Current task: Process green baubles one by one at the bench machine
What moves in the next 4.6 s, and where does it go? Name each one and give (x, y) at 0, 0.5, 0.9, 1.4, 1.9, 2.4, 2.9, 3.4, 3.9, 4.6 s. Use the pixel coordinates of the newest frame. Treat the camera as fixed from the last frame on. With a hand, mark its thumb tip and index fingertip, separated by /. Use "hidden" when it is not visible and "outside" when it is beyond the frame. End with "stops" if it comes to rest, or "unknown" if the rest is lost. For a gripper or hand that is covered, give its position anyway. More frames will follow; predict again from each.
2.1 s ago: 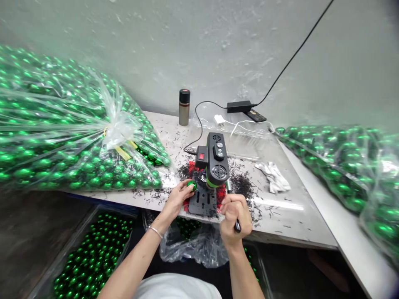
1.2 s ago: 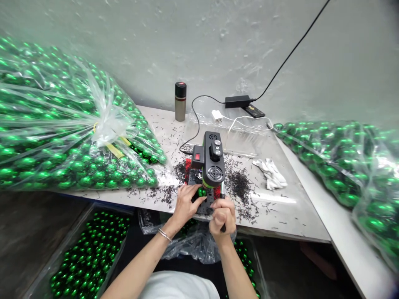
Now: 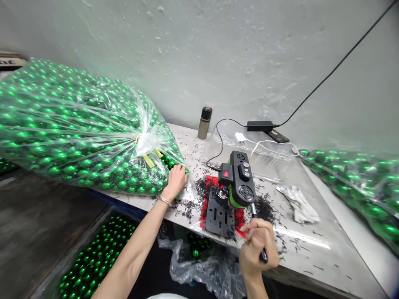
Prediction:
drill press lever with black grip: (262, 253) (261, 254) (260, 254) (249, 252) (249, 252) (263, 253) (261, 253) (261, 254) (257, 255) (247, 252)
shiny green bauble: (186, 170) (198, 189) (222, 209) (226, 211) (226, 212) (208, 249) hidden hidden hidden hidden
shiny green bauble: hidden hidden hidden hidden hidden (178, 171) (184, 172) (217, 208) (223, 211) (224, 212)
left hand: (186, 173)/(187, 171) (197, 187)/(199, 184) (220, 212)/(219, 202) (224, 215)/(223, 207) (225, 215)/(224, 206) (198, 209)/(196, 192) (189, 175)/(186, 171) (220, 211)/(217, 203) (224, 216)/(222, 206) (225, 215)/(223, 206)
right hand: (257, 228)/(247, 241) (256, 229)/(245, 241) (252, 231)/(243, 240) (248, 237)/(237, 241) (249, 236)/(239, 241) (259, 228)/(247, 240) (255, 229)/(244, 241) (253, 230)/(245, 240) (250, 233)/(242, 241) (247, 235)/(237, 240)

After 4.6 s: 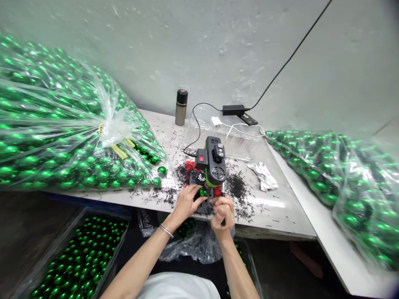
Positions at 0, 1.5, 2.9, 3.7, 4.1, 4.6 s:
drill press lever with black grip: (223, 221) (232, 221) (241, 216) (232, 221) stops
shiny green bauble: (162, 171) (195, 186) (197, 205) hidden hidden hidden
shiny green bauble: hidden hidden hidden hidden (183, 182) (191, 191)
left hand: (205, 195)/(203, 187) (197, 189)/(197, 182) (199, 212)/(197, 196) (163, 160)/(162, 161) (183, 180)/(185, 173) (192, 188)/(190, 186)
right hand: (223, 208)/(215, 213) (226, 202)/(219, 212) (233, 197)/(225, 209) (227, 203)/(219, 213) stops

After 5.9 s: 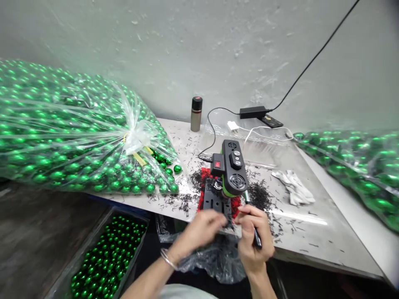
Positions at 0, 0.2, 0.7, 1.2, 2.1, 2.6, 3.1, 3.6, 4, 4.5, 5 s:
drill press lever with black grip: (256, 238) (256, 237) (254, 239) (253, 238) (246, 241) (237, 237) (259, 240) (256, 238) (255, 239) (254, 240) (247, 241)
shiny green bauble: (178, 169) (177, 169) (175, 169) (205, 194) (219, 202) (219, 202) (209, 228) hidden hidden hidden hidden
shiny green bauble: hidden hidden hidden hidden hidden hidden hidden hidden (177, 169) (213, 199) (218, 202)
right hand: (245, 221)/(238, 225) (244, 220)/(238, 224) (243, 221)/(237, 224) (243, 221)/(237, 224) (242, 225)/(234, 231) (236, 225)/(229, 228) (251, 214)/(242, 228) (250, 215)/(241, 229) (247, 216)/(239, 228) (245, 217)/(238, 228) (242, 223)/(234, 229)

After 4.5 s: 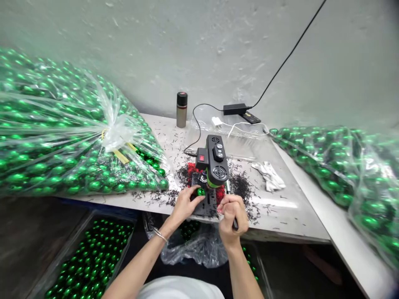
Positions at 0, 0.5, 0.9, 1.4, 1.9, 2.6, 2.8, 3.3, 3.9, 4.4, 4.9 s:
drill press lever with black grip: (235, 223) (229, 225) (221, 222) (236, 223) (234, 222) (234, 223) (233, 223) (233, 224) (227, 225) (226, 224) (233, 224)
shiny green bauble: (200, 192) (205, 195) (204, 194) (198, 212) hidden hidden hidden hidden hidden hidden hidden
shiny green bauble: (161, 172) (161, 172) (161, 172) (161, 172) (170, 167) (202, 194) (203, 194) (205, 196) (206, 193) (206, 193) (201, 211)
left hand: (202, 196)/(201, 187) (207, 198)/(205, 189) (206, 198)/(206, 189) (196, 215)/(195, 199) (172, 171)/(174, 168) (204, 197)/(203, 188) (204, 197)/(204, 189) (205, 199)/(205, 191) (207, 198)/(205, 190) (207, 198)/(205, 190) (172, 183)/(174, 176)
right hand: (228, 204)/(221, 215) (225, 210)/(218, 217) (222, 212)/(215, 216) (231, 202)/(224, 215) (230, 205)/(221, 215) (227, 205)/(220, 214) (227, 206)/(220, 214) (227, 206)/(220, 214) (226, 213)/(217, 217) (225, 211)/(216, 217) (228, 205)/(221, 216)

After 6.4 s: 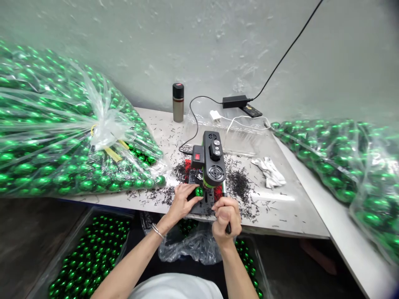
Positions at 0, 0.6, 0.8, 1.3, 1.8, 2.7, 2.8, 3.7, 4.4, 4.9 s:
drill press lever with black grip: (228, 227) (227, 227) (225, 227) (221, 224) (232, 224) (231, 225) (230, 225) (228, 227) (222, 225) (242, 223)
shiny green bauble: (199, 192) (202, 192) (202, 192) (202, 192) (206, 206) stops
shiny green bauble: hidden hidden hidden hidden hidden (172, 174) (177, 177) (201, 192) (203, 193) (199, 193)
left hand: (200, 195)/(200, 187) (204, 197)/(203, 189) (203, 198)/(202, 189) (204, 196)/(203, 188) (180, 204)/(180, 189) (168, 173)/(173, 171) (174, 175)/(178, 175) (203, 195)/(202, 186) (204, 196)/(203, 188) (203, 199)/(201, 190)
right hand: (223, 211)/(215, 217) (222, 212)/(214, 217) (221, 214)/(213, 217) (219, 212)/(212, 217) (228, 205)/(220, 216) (225, 206)/(218, 216) (225, 206)/(217, 216) (223, 209)/(215, 216) (220, 214)/(211, 216) (231, 201)/(224, 215)

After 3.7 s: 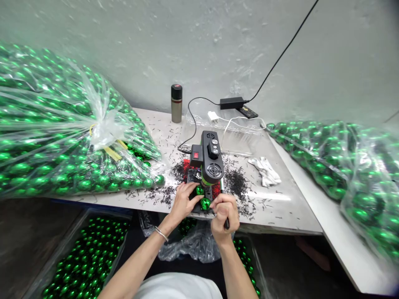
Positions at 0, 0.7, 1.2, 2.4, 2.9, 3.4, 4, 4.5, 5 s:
drill press lever with black grip: (226, 223) (220, 221) (240, 218) (231, 221) (230, 220) (229, 221) (228, 221) (227, 223) (222, 224)
shiny green bauble: (160, 180) (160, 180) (160, 180) (161, 179) (165, 170) (184, 179) (199, 189) stops
left hand: (201, 194)/(201, 185) (203, 195)/(201, 187) (201, 198)/(199, 189) (164, 182)/(162, 179) (172, 173)/(171, 166) (183, 177)/(184, 176) (200, 193)/(200, 184) stops
right hand: (221, 206)/(213, 213) (218, 211)/(210, 214) (229, 197)/(222, 211) (224, 202)/(217, 212) (223, 202)/(216, 212) (223, 203)/(215, 213) (222, 204)/(214, 213) (222, 205)/(214, 212) (221, 211)/(212, 215)

